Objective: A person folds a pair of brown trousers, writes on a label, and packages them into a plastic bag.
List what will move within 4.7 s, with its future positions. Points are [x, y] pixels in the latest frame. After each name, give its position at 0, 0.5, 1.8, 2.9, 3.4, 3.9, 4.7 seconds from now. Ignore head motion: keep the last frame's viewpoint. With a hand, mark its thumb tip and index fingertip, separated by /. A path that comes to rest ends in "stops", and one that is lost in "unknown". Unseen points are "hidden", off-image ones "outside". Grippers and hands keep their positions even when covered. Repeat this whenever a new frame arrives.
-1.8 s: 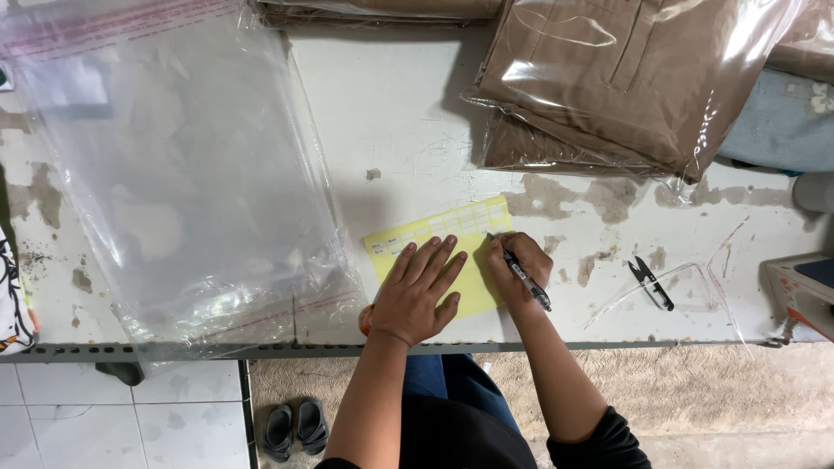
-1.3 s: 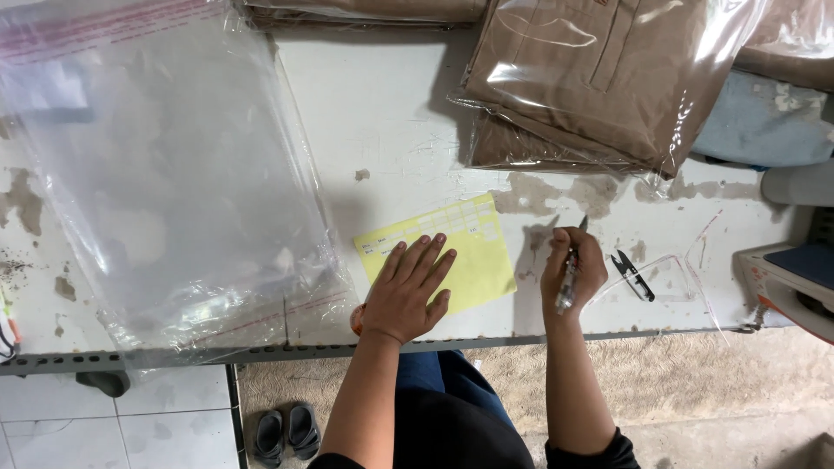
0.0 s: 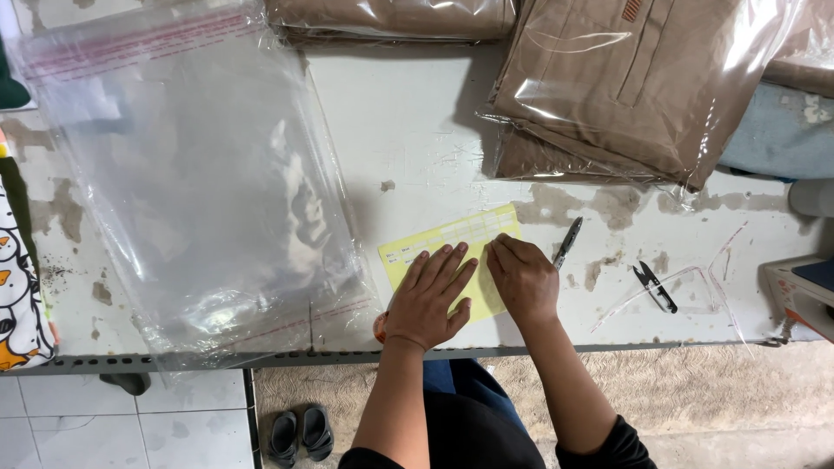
small white sticker label: hidden hidden hidden [501, 240] [650, 196] [713, 87] [697, 115]
right hand: [493, 245]/[494, 242] [493, 244]/[493, 243] [491, 247]/[493, 246] [505, 243]/[502, 241] [667, 197]/[654, 198] [735, 101]/[717, 90] [736, 152]/[739, 147]

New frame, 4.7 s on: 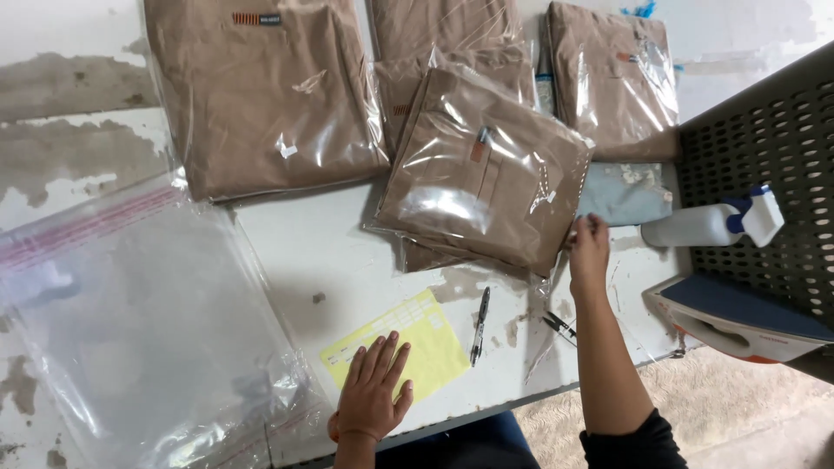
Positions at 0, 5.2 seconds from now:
right hand: [584, 220]/[588, 214] outside

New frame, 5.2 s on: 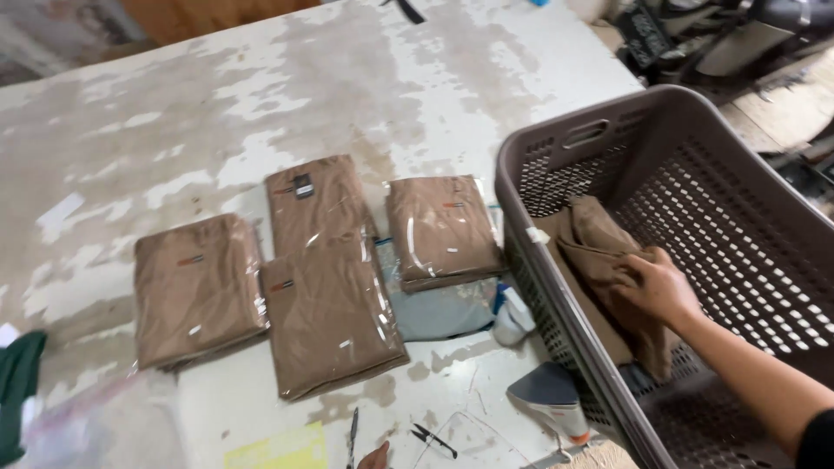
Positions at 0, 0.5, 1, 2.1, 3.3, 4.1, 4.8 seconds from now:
unbagged brown trousers: [615, 280] hidden hidden outside outside outside outside

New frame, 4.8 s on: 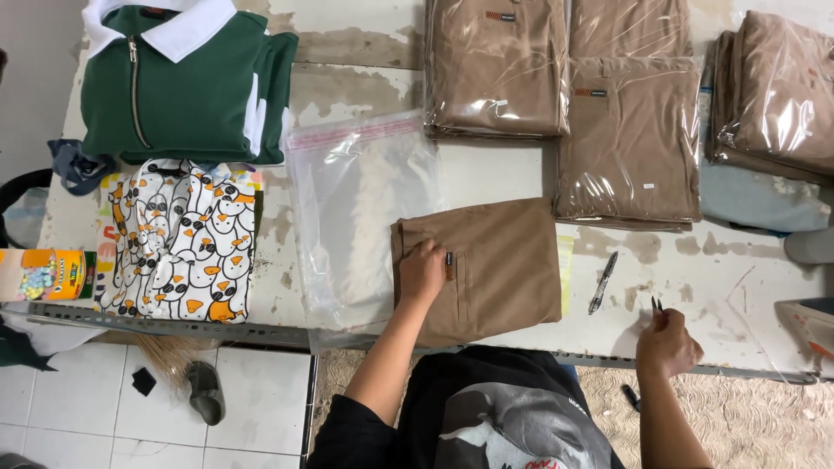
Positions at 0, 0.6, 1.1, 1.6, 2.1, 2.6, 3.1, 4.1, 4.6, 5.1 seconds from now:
black thread snips: [658, 314] [463, 260] [461, 262] [527, 246] [638, 296] stops
unbagged brown trousers: [480, 271] [480, 271] [480, 271] [480, 271] [476, 269] [476, 275] [579, 252] [409, 268] stops
left hand: [434, 257]/[441, 253] [438, 253]/[439, 256] [440, 254]/[440, 257] [397, 263]/[402, 264] [426, 328]/[409, 327] [448, 314]/[437, 292] [414, 291]/[397, 291] [390, 295]/[364, 262] [359, 272]/[348, 258] [442, 305]/[441, 287]
right hand: [659, 313]/[656, 315] [464, 266]/[469, 259] [456, 262]/[460, 258] [521, 253]/[527, 243] [578, 286]/[595, 268] [449, 329]/[453, 281] [698, 291]/[713, 270] [539, 352]/[563, 320] [536, 329]/[533, 310] [542, 326]/[547, 304]

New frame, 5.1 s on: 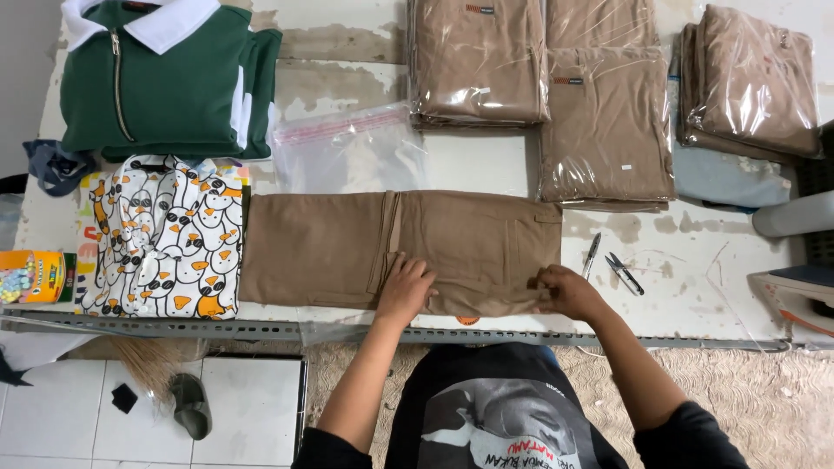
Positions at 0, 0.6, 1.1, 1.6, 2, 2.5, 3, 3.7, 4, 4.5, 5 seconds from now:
unbagged brown trousers: [403, 253] [397, 248] [399, 248] [405, 249] [405, 249] [402, 251] [475, 246] [480, 253] [484, 254] [490, 252] [517, 273]
left hand: [436, 292]/[434, 275] [424, 264]/[411, 266] [422, 263]/[409, 262] [402, 273]/[381, 250] [326, 296]/[301, 297] [264, 270]/[239, 277] [508, 304]/[506, 299] [469, 313]/[453, 264] [482, 315]/[441, 261] [439, 254]/[406, 246] [431, 310]/[417, 242]
right hand: [534, 309]/[538, 287] [541, 268]/[555, 255] [504, 295]/[507, 263] [508, 294]/[505, 265] [520, 287]/[515, 259] [516, 288]/[515, 259] [563, 272]/[541, 249] [539, 260]/[559, 244] [500, 315]/[517, 267] [512, 313]/[520, 280] [622, 284]/[595, 259]

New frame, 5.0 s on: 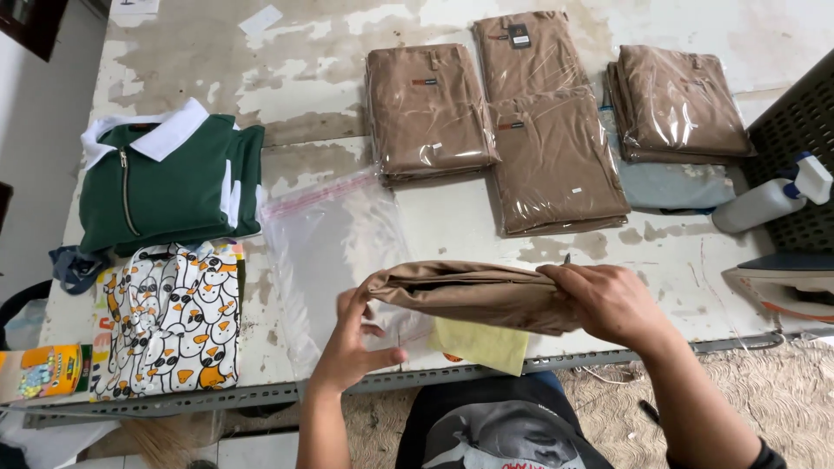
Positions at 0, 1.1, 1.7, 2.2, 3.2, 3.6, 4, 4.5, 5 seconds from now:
unbagged brown trousers: [472, 294] [463, 294] [464, 292] [464, 292] [464, 292] [464, 292] [461, 291] [461, 292] [509, 306]
yellow label sheet: [480, 345] [490, 360] stops
left hand: [394, 338]/[381, 280] [422, 268]/[414, 245] [458, 344]/[448, 305] [457, 352]/[455, 321] [463, 356]/[456, 319] [464, 356]/[443, 312] [412, 330]/[393, 318] [423, 314]/[418, 303] [418, 352]/[423, 347]
right hand: [577, 293]/[546, 273] [517, 313]/[541, 319] [489, 342]/[499, 300] [474, 345]/[473, 341] [499, 332]/[500, 333] [511, 343]/[509, 324] [504, 324]/[509, 310] [516, 311]/[499, 312] [540, 305]/[539, 295]

